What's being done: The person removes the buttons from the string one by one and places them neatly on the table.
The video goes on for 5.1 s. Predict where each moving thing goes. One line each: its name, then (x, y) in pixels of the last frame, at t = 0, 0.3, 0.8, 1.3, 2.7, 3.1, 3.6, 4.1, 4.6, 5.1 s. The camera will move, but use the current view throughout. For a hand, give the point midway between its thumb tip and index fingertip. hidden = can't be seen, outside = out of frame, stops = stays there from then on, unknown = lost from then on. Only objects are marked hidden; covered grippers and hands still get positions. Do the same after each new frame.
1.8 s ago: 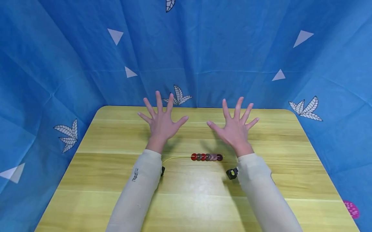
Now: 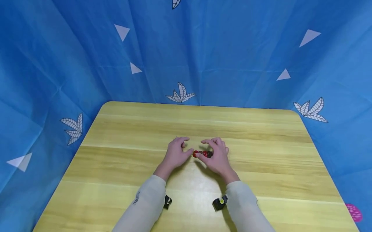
red button: (195, 154) (195, 154) (195, 154) (195, 155) (195, 149) (197, 150) (192, 149) (185, 147) (179, 145) (171, 145)
yellow string with buttons: (188, 154) (190, 154) (190, 153) (196, 152) (197, 150) (199, 151) (197, 150) (194, 149) (190, 149) (187, 149)
left hand: (193, 144) (195, 150) (194, 152) (193, 153) (198, 148) (200, 151) (196, 149) (189, 147) (182, 145) (175, 146)

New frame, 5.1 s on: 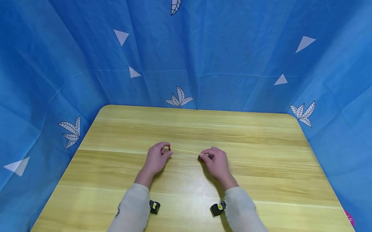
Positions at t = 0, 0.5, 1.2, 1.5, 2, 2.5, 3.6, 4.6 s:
red button: (170, 148) (162, 148) (155, 152) stops
yellow string with buttons: (185, 151) (183, 154) (182, 153) (182, 153) (182, 153) (183, 153) (198, 153) (200, 151)
left hand: (173, 148) (166, 148) (159, 153) (159, 153) (159, 153) (162, 150) (200, 152) (202, 149)

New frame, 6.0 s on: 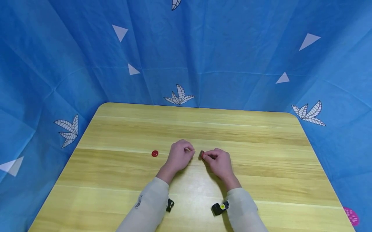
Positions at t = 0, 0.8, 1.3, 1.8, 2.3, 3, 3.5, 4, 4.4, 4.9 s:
gray-brown button: (201, 155) (200, 155) (199, 156) (196, 154) (187, 153) (178, 153) (169, 152) (159, 152) (151, 151) (142, 154)
yellow string with buttons: (196, 152) (194, 154) (194, 157) (198, 155) (193, 155) (190, 155) (185, 155) (182, 154) stops
left hand: (196, 151) (200, 153) (203, 157) (198, 155) (190, 153) (181, 154) (173, 152) (164, 152) (154, 151) (147, 154)

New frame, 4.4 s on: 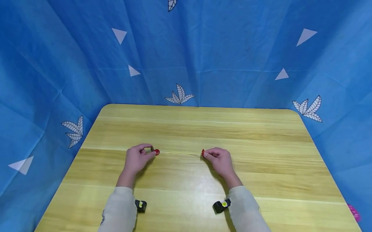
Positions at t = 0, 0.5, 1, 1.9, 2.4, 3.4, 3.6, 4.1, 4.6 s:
gray-brown button: (152, 149) (144, 152) (147, 152) hidden hidden (147, 153) stops
yellow string with buttons: (183, 153) (183, 152) (183, 152) (183, 152) (184, 152) (195, 153) (198, 154) stops
left hand: (156, 149) (149, 152) (151, 152) (153, 147) (164, 145) (191, 148) (195, 150) (201, 152) (201, 153)

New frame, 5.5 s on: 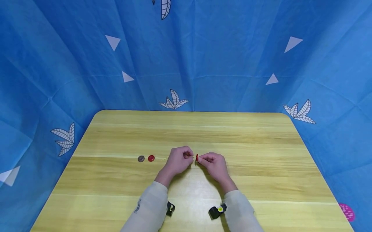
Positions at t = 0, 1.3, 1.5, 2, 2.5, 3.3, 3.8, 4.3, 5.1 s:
red button: (197, 158) (192, 156) (187, 155) (177, 154) (167, 152) (143, 153) (131, 156) stops
yellow string with buttons: (194, 156) (196, 157) (193, 157) (188, 156) (183, 156) (179, 157) stops
left hand: (194, 157) (194, 156) (190, 155) (181, 154) (171, 153) (148, 153) (135, 156) (136, 157) (149, 149)

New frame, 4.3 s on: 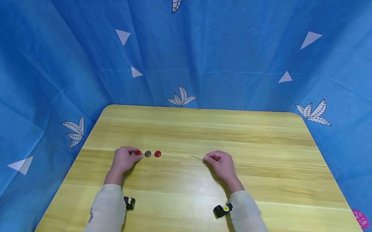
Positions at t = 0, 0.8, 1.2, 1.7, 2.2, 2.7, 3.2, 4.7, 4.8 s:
yellow string with buttons: (185, 155) (185, 154) (189, 155) (200, 157) (203, 155) (203, 153) (204, 152) (198, 156) (198, 156)
left hand: (143, 152) (156, 145) (179, 143) (198, 149) (204, 154) (204, 152) (205, 149) (194, 149) (195, 149)

